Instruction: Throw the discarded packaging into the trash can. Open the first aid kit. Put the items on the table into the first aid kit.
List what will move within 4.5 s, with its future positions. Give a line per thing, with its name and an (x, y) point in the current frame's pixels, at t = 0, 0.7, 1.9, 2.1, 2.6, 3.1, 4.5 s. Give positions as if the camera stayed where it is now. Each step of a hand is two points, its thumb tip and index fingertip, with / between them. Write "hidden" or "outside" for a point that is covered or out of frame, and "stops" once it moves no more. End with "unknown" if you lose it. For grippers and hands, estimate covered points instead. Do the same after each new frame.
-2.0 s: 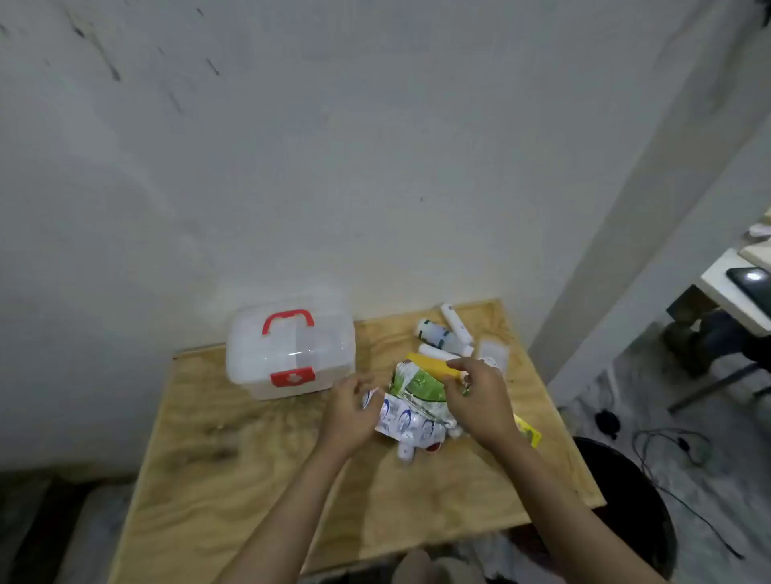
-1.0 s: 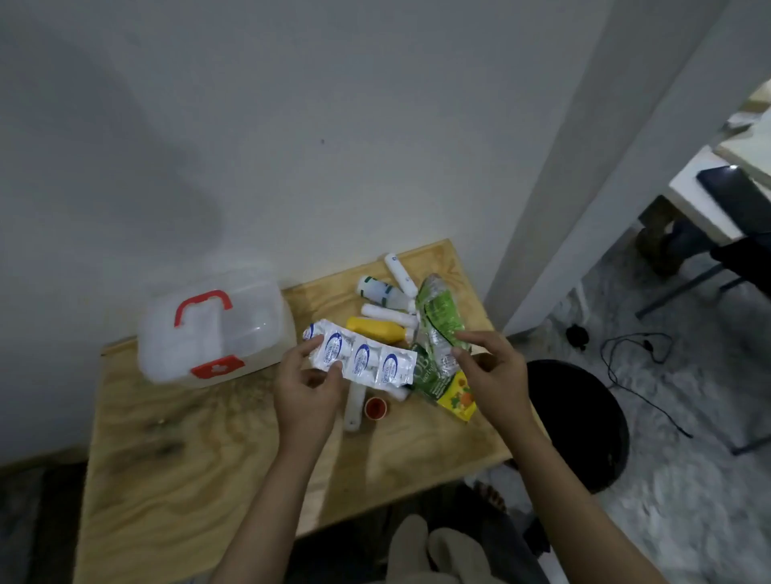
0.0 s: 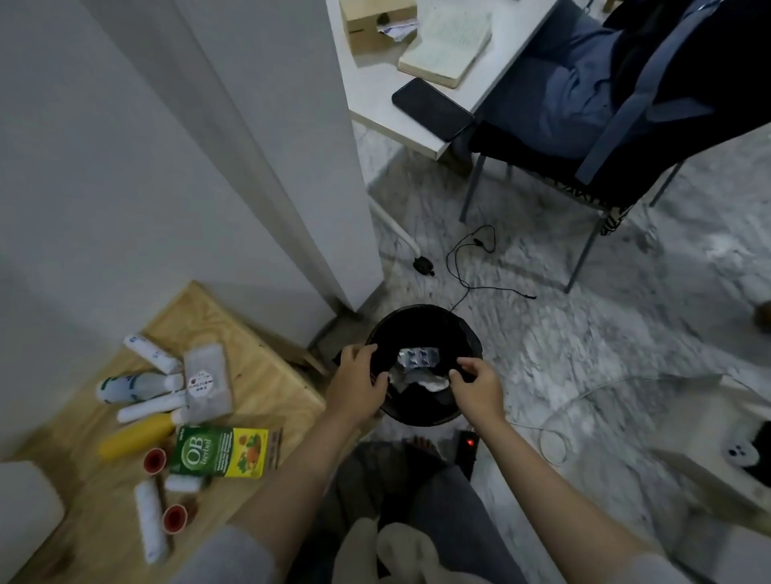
first aid kit with clear lid and red handle: (22, 515) (22, 515) outside outside outside outside outside
green and yellow medicine box: (224, 452) (224, 452) (224, 452) (224, 452) (224, 452) (224, 452) (99, 555)
left hand: (385, 368)/(375, 343) outside outside outside outside outside outside
right hand: (453, 369)/(457, 360) (80, 488)/(58, 485) outside outside outside outside (141, 551)/(125, 532)

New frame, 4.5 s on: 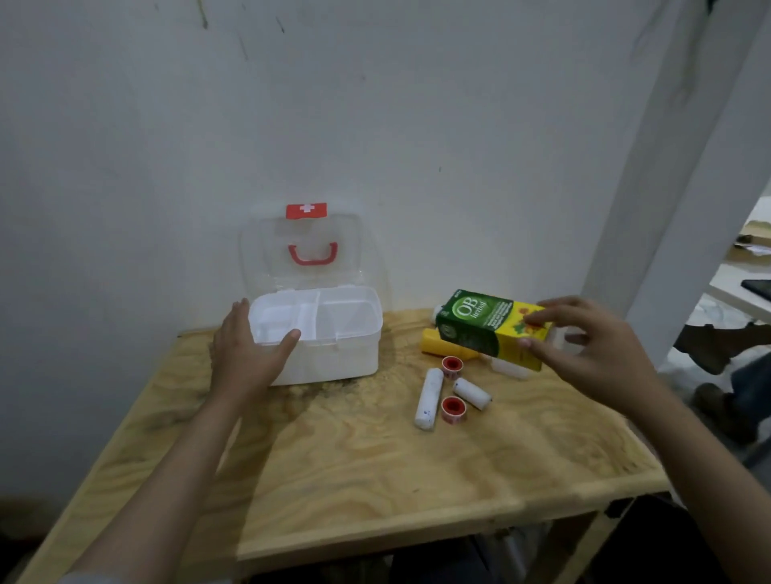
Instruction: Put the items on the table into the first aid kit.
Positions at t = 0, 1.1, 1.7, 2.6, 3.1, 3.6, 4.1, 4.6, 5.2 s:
green and yellow medicine box: (494, 325) (327, 324) stops
small clear plastic case: (512, 367) (512, 367) (512, 367) (524, 353) (412, 292) (333, 315) (338, 322) (352, 322) (352, 322)
left hand: (295, 329)/(243, 299) (297, 335)/(255, 300) (295, 333)/(257, 303) (295, 333)/(264, 306) stops
right hand: (520, 345)/(522, 323) (339, 330)/(342, 325) (346, 281)/(348, 282) (520, 368)/(536, 364) (419, 295)/(430, 286) (349, 319)/(340, 302) (331, 327)/(329, 305) (365, 290)/(361, 282) (486, 352)/(480, 342)

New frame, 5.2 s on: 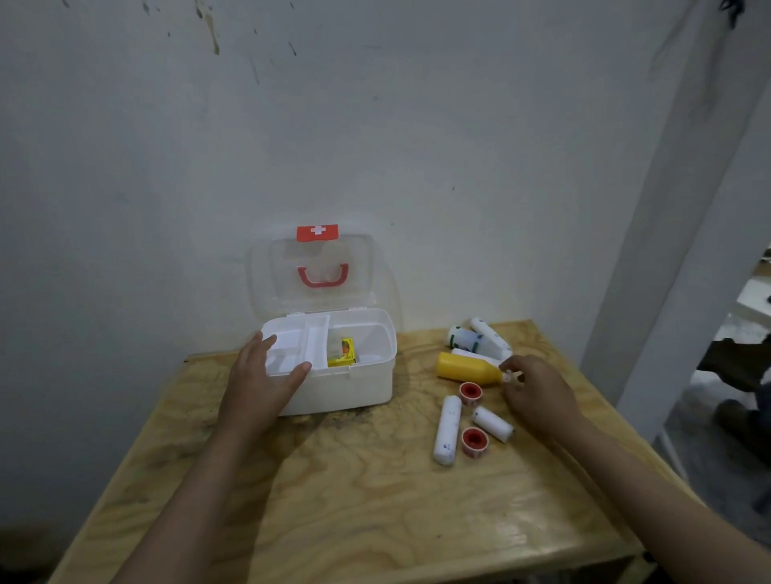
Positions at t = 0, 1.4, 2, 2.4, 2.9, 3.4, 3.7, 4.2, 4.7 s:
yellow bottle with white cap: (472, 370) (339, 354) stops
white bottle with green label: (471, 341) (471, 341) (471, 341) (471, 341) (465, 335) (395, 319) (373, 344) (366, 345) (366, 345)
right hand: (506, 380)/(500, 368) (341, 339)/(341, 329) (459, 342)/(460, 337) (505, 356)/(505, 350) (488, 331)/(490, 325) (416, 298)/(413, 287) (372, 326)/(364, 323) (383, 338)/(378, 327) (503, 377)/(501, 356)

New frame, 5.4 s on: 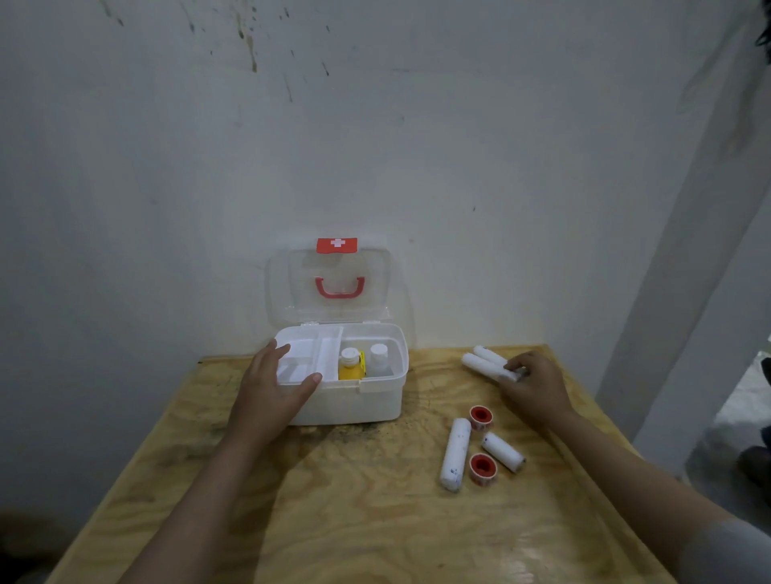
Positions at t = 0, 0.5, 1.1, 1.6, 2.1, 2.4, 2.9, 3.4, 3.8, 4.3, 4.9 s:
white gauze roll: (494, 359) (399, 316) (379, 332) (364, 344) (364, 344) (364, 344) (364, 344) (364, 344) (364, 344) hidden hidden
white gauze roll: (489, 368) (410, 326) (386, 341) (367, 353) (367, 353) (367, 353) (367, 353) (367, 353) (367, 353) hidden hidden
red and white tape roll: (481, 417) (481, 417) (481, 417) (481, 417) (486, 417) (489, 417) (483, 405) (477, 392) (472, 381) (330, 327) (302, 339)
red and white tape roll: (482, 468) (482, 468) (482, 468) (482, 468) (482, 468) (482, 468) (479, 467) (473, 470) (439, 383) (307, 332) (283, 349)
left hand: (318, 374)/(289, 344) (321, 374)/(289, 342) (319, 372)/(287, 339) (317, 372)/(286, 342) (317, 372)/(290, 344) (316, 370)/(288, 342) (315, 372)/(288, 343) (315, 373)/(288, 344) (318, 374)/(290, 344) (322, 372)/(285, 335) (319, 373)/(267, 333)
right hand: (502, 380)/(507, 371) (425, 324)/(415, 312) (401, 338)/(381, 323) (480, 409)/(471, 400) (494, 420)/(481, 423) (497, 432)/(487, 424) (484, 473)/(481, 458) (473, 472)/(471, 460) (451, 388)/(444, 381) (310, 327)/(309, 321) (311, 330)/(304, 321)

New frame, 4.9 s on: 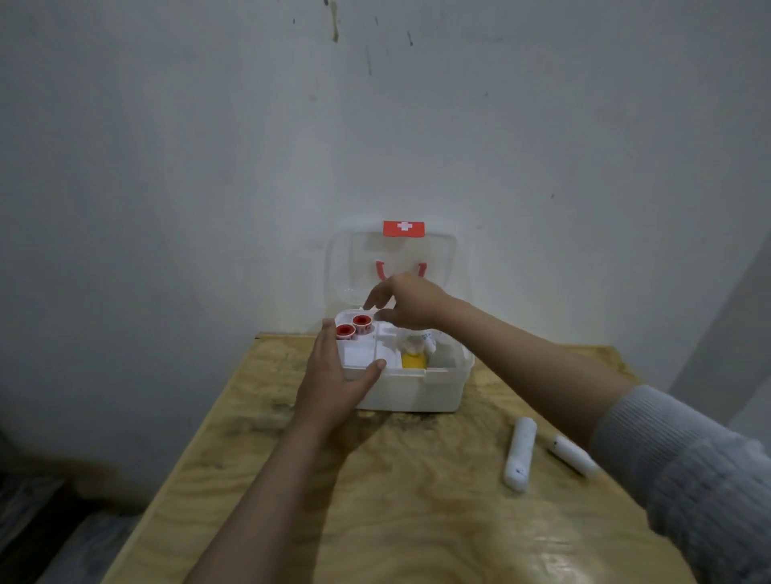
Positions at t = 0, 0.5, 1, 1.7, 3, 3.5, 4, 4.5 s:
long white bandage roll: (519, 454) (519, 454) (521, 460) (512, 430) (387, 342) stops
short white bandage roll: (573, 456) (573, 456) (573, 456) (573, 456) (573, 456) (580, 458) (461, 357) (357, 353)
left hand: (384, 360)/(331, 315) (380, 359)/(332, 318) (382, 359)/(335, 320) (383, 361)/(335, 321) (380, 357)/(329, 316) (383, 359)/(334, 320) (387, 360)/(337, 320) (391, 360)/(347, 319)
right hand: (377, 315)/(369, 306) (543, 428)/(526, 411) (541, 431)/(523, 429) (532, 422)/(506, 409) (511, 355)/(498, 347) (579, 470)/(580, 458) (462, 365)/(460, 354) (358, 346)/(358, 339)

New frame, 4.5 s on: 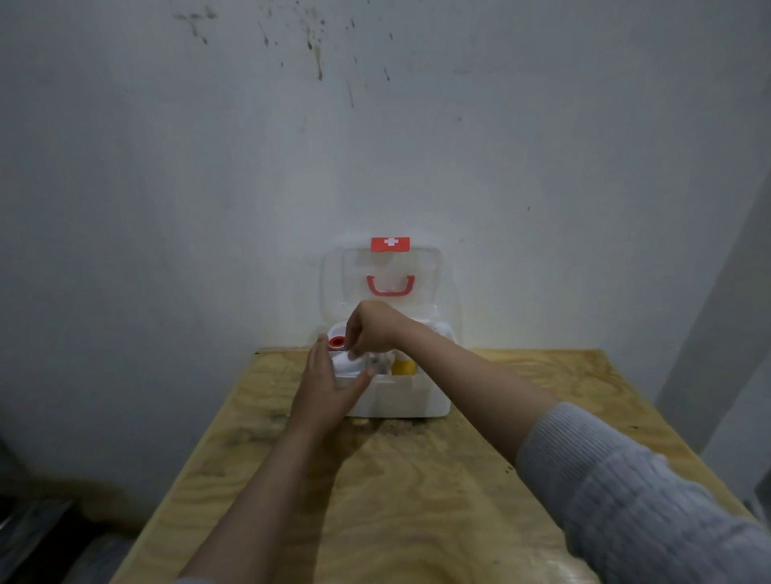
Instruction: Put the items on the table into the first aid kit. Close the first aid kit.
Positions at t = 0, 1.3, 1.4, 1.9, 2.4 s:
first aid kit with clear lid and red handle: (390, 343) (387, 353) (386, 355) (387, 364) (388, 363)
left hand: (378, 366)/(338, 330) (376, 368)/(324, 326) (376, 374)/(312, 325) (382, 402)/(346, 336) (374, 383)/(342, 338)
right hand: (349, 355)/(349, 349) (390, 312)/(396, 291) (391, 338)/(398, 314) (391, 390)/(400, 366) (400, 380)/(400, 354)

